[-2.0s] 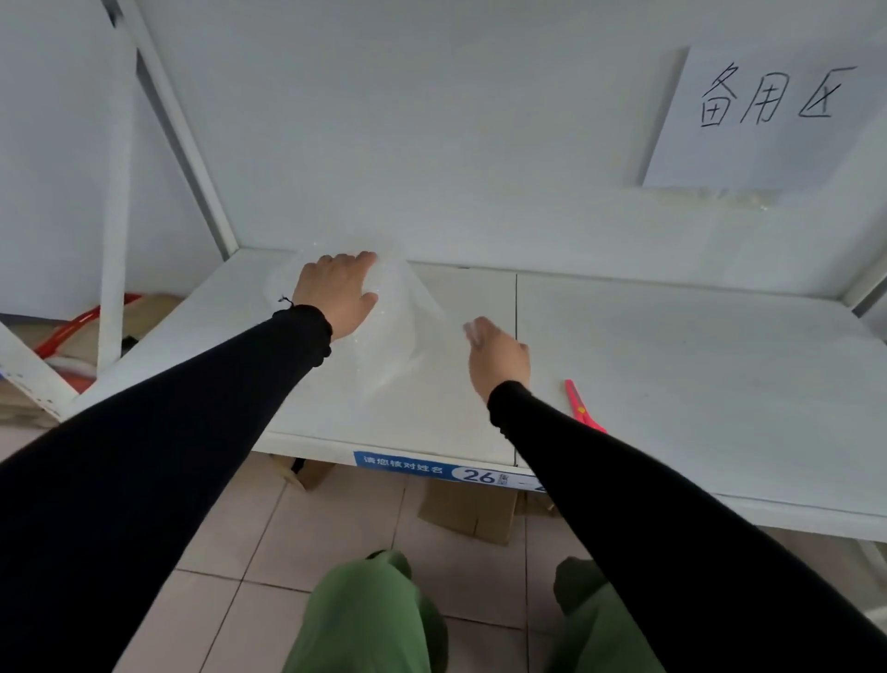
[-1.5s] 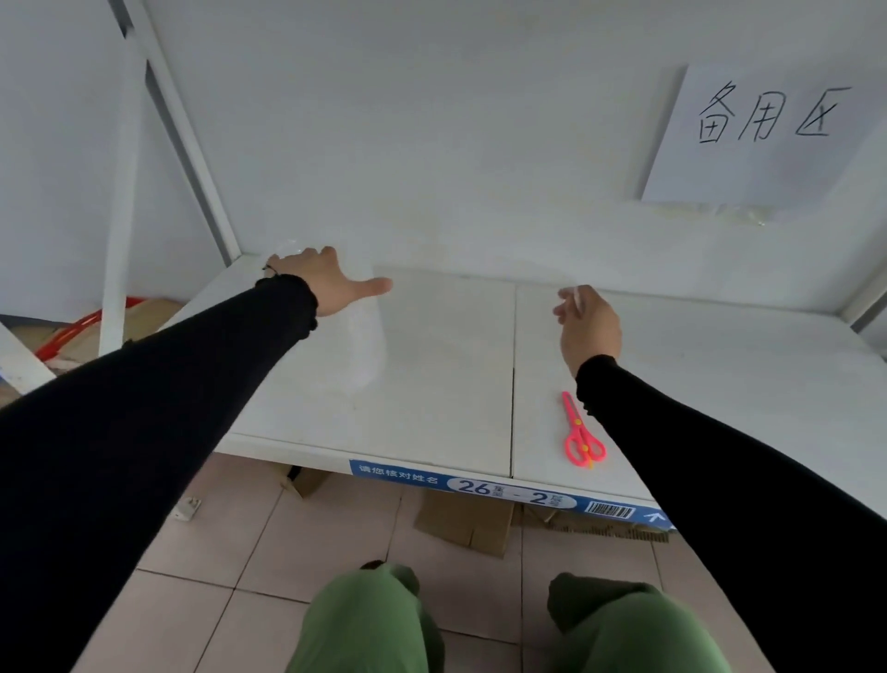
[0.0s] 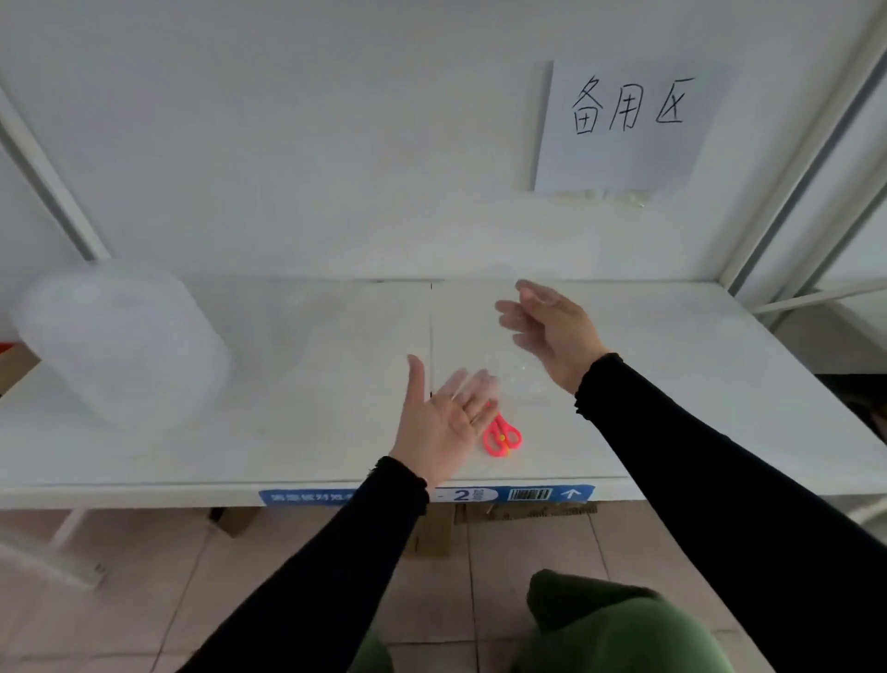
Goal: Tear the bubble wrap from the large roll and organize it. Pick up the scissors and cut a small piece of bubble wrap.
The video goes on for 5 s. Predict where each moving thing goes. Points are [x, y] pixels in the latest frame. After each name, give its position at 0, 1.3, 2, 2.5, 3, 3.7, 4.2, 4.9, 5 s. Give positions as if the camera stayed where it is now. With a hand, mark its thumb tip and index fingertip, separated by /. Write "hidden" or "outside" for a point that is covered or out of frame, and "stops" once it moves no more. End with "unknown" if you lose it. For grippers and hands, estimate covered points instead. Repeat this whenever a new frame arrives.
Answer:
large bubble wrap roll: [125, 347] [216, 353] [216, 353] [216, 353] [235, 350] [239, 353] [197, 343] [213, 349] [215, 349]
pink scissors: [496, 429] [497, 419] [513, 399] [496, 353] [527, 318] [539, 311] [476, 361] [472, 344] [472, 344]
left hand: [424, 355]/[472, 375] [485, 419]/[506, 416] [490, 400]/[486, 398] [444, 386]/[439, 375] [484, 353]/[470, 389] [473, 319]/[476, 300] [397, 280]/[392, 252] [435, 291]/[434, 265] [436, 292]/[434, 266]
right hand: [524, 294]/[516, 289] [493, 427]/[509, 427] [520, 410]/[524, 401] [500, 374]/[514, 358] [524, 341]/[540, 327] [533, 335]/[541, 321] [475, 381]/[461, 396] [476, 368]/[470, 386] [477, 367]/[471, 387]

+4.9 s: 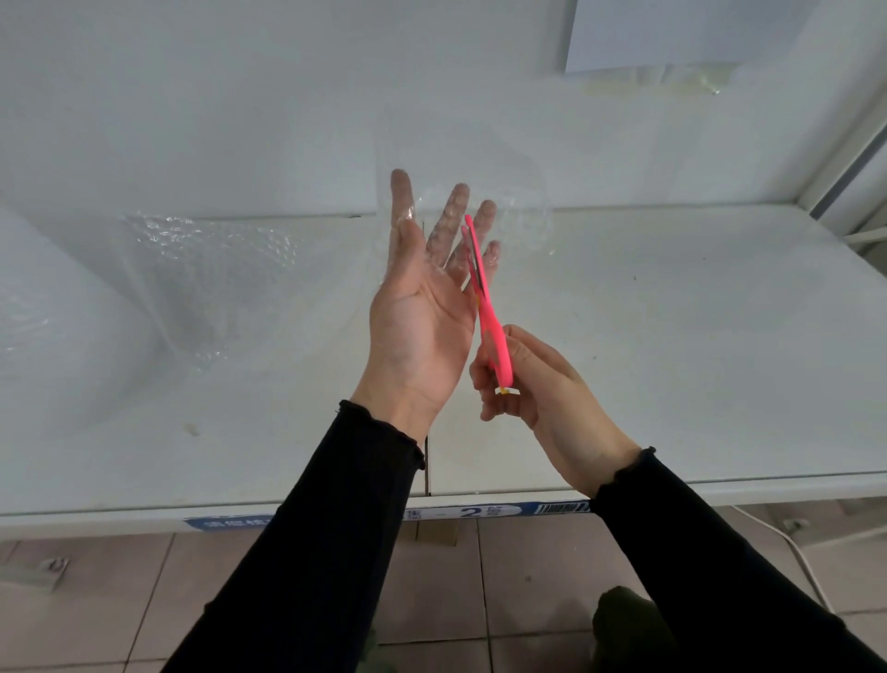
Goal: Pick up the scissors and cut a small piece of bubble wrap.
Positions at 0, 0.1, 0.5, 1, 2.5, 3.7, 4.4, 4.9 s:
large bubble wrap roll: [58, 326] [61, 325] [60, 326] [65, 324] [61, 311] [64, 307] [7, 315] [7, 315]
pink scissors: [488, 308] [488, 308] [484, 309] [491, 301] [507, 273] [533, 242] [541, 277] [463, 367]
small bubble wrap piece: hidden hidden hidden hidden [532, 218] [553, 255] [489, 330] [489, 330]
left hand: [421, 217]/[418, 173] [422, 218]/[418, 175] [420, 218]/[416, 173] [465, 265]/[423, 193] [483, 314]/[439, 231] [502, 351]/[464, 265] [472, 357]/[461, 364] [437, 332]/[440, 336]
right hand: [492, 342]/[482, 370] [493, 342]/[483, 372] [491, 341]/[484, 370] [498, 333]/[489, 362] [498, 313]/[497, 340] [525, 258]/[525, 299] [533, 298]/[531, 315] [481, 375]/[507, 374]

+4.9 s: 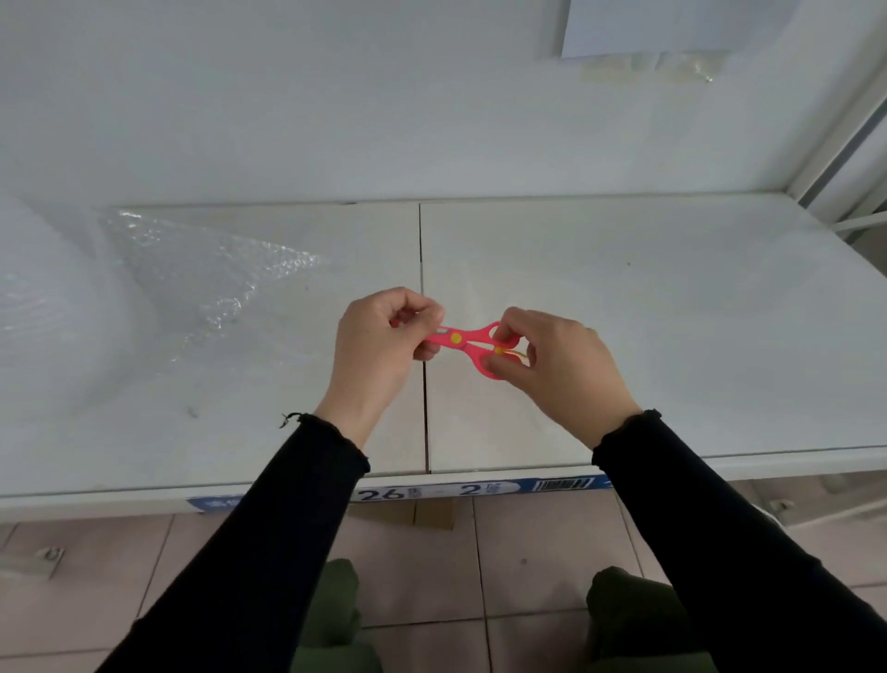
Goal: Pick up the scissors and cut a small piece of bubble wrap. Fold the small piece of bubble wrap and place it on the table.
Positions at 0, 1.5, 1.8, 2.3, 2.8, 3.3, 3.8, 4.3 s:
pink scissors: [464, 341] [446, 405] stops
small bubble wrap piece: [485, 298] [549, 357] [541, 292] [485, 250] [446, 266] [437, 267] [456, 289] [457, 307]
left hand: [436, 312]/[440, 316] [524, 350]/[518, 347] [501, 292]/[490, 279] [418, 231]/[403, 203] [401, 251]/[382, 246] [387, 239]/[373, 236] [391, 228]/[467, 249] [431, 242]/[484, 243]
right hand: [480, 354]/[506, 352] [555, 376]/[569, 373] [556, 301]/[574, 279] [511, 296]/[531, 250] [492, 287]/[476, 271] [500, 286]/[481, 268] [508, 277]/[520, 278] [481, 292]/[488, 296]

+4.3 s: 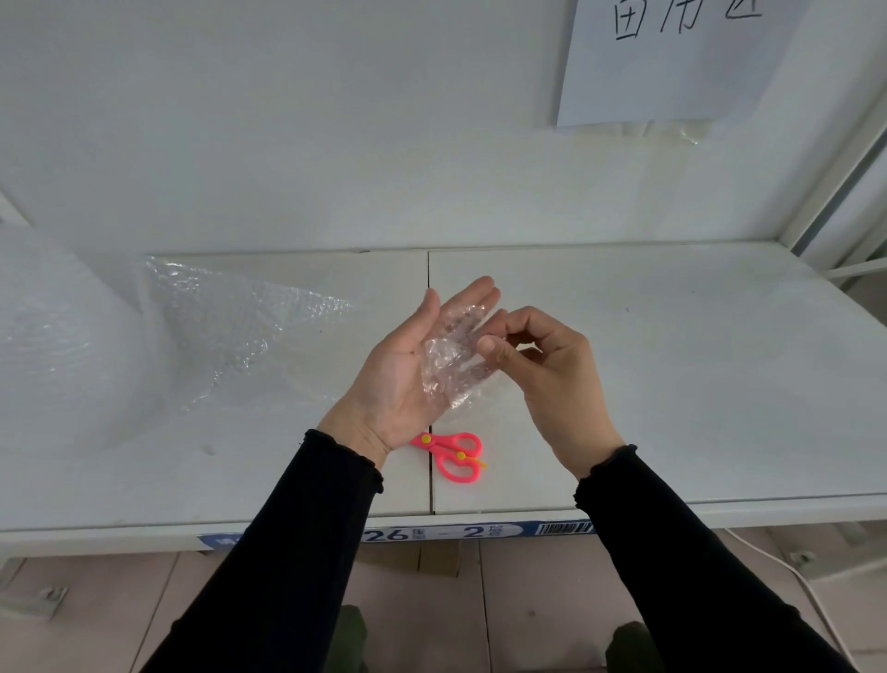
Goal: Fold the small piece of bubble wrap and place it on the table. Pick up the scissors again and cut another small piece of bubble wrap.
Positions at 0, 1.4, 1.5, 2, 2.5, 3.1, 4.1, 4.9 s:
pink scissors: [445, 450] [445, 450] [445, 450] [445, 450] [445, 450] [445, 450] [445, 450] [424, 458]
small bubble wrap piece: [457, 357] [483, 304] [484, 304] [489, 308] [604, 312] [677, 329] [675, 344] [675, 344]
left hand: [436, 294]/[485, 294] [482, 339]/[480, 334] [480, 342]/[479, 334] [489, 348]/[488, 340] [588, 332]/[571, 320] [656, 335]/[656, 331] [479, 371]/[480, 359] [409, 437]/[400, 425]
right hand: [481, 340]/[488, 344] [482, 339]/[488, 354] [490, 341]/[498, 353] [519, 336]/[515, 339] [645, 343]/[654, 338] [709, 357]/[688, 347] [563, 360]/[554, 348] [440, 453]/[464, 448]

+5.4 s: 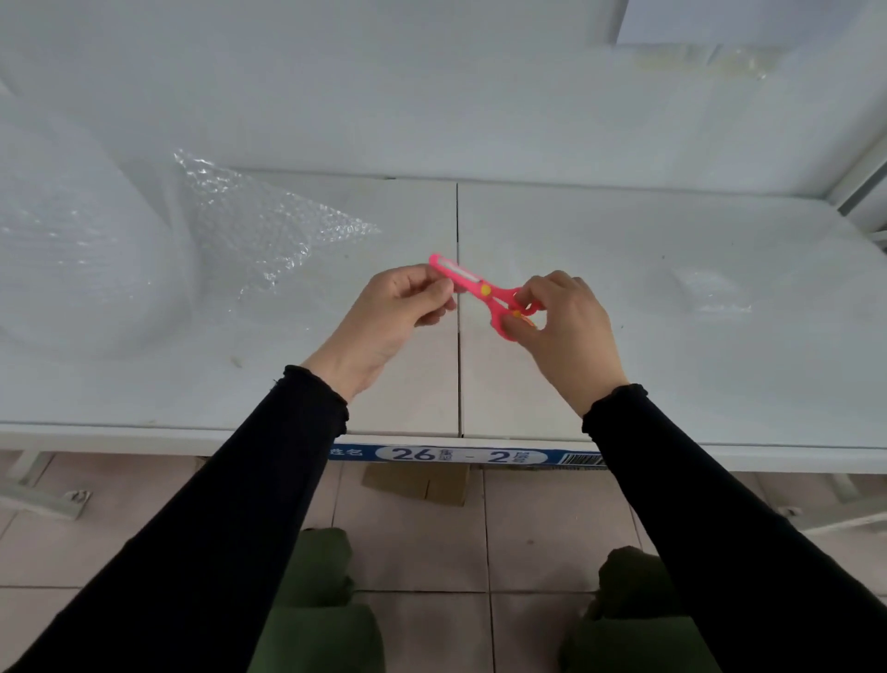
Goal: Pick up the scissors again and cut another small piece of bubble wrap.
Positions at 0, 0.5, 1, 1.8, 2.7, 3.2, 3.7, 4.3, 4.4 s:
large bubble wrap roll: [83, 236] [83, 236] [75, 234] [100, 240] [91, 232] [94, 232] [100, 228] [111, 221] [111, 219]
pink scissors: [488, 293] [493, 283] [557, 208] [577, 252] [530, 238] [529, 241] [543, 232] [560, 222] [568, 218]
left hand: [451, 287]/[463, 289] [449, 319]/[444, 311] [501, 286]/[490, 327] [441, 144]/[435, 103] [476, 142]/[469, 94] [476, 144]/[472, 95] [498, 157]/[507, 113] [520, 180]/[536, 147] [528, 186]/[541, 154]
right hand: [500, 316]/[519, 316] [507, 309]/[522, 287] [548, 243]/[574, 222] [555, 287]/[525, 308] [520, 276]/[499, 312] [522, 274]/[500, 318] [534, 270]/[514, 307] [547, 263]/[526, 294] [555, 260]/[533, 287]

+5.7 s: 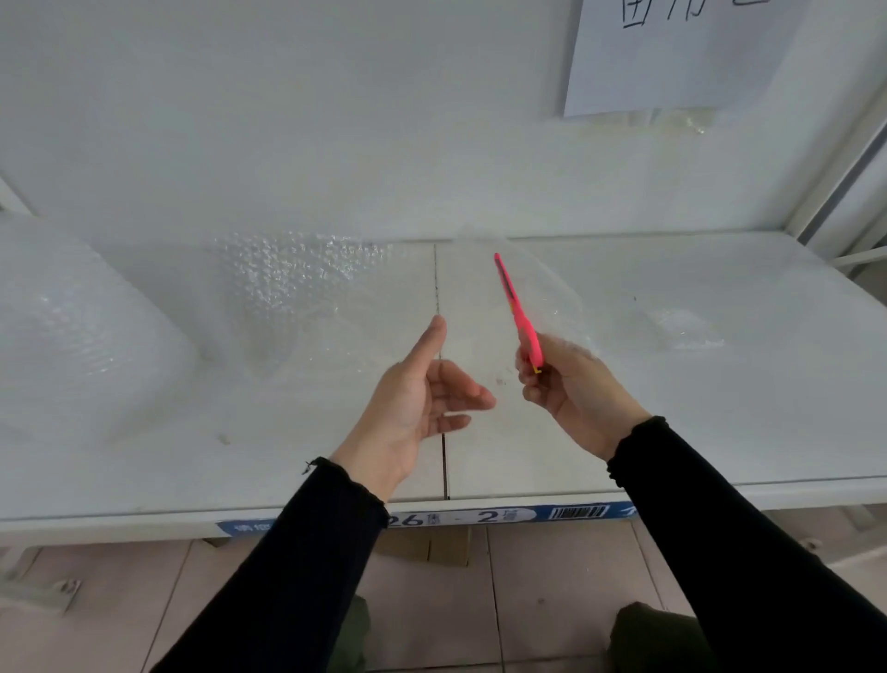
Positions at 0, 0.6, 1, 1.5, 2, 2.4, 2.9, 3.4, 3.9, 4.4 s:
large bubble wrap roll: [80, 326] [48, 333] [55, 331] [54, 326] [49, 329] [53, 328] [48, 327] [56, 331] [79, 325] [151, 336]
pink scissors: [521, 316] [516, 370] [510, 365] [500, 357] [498, 350] [498, 345] [502, 343] [501, 340] [497, 339] [518, 329]
small bubble wrap piece: [538, 291] [521, 331] [528, 308] [536, 299] [535, 296] [546, 308] [560, 319] [554, 323] [548, 315] [579, 320]
left hand: [450, 318]/[475, 390] [444, 314]/[432, 309] [446, 313]/[454, 268] [439, 314]/[446, 251] [438, 302]/[438, 258] [446, 306]/[446, 263] [448, 300]/[452, 301] [462, 312]/[468, 317] [469, 324]/[475, 329] [461, 321]/[451, 302]
right hand: [520, 339]/[521, 350] [527, 395]/[549, 400] [526, 388]/[534, 404] [515, 378]/[523, 400] [508, 375]/[514, 401] [510, 370]/[518, 397] [512, 368]/[528, 390] [518, 366]/[525, 391] [512, 363]/[512, 377] [516, 331]/[520, 362]

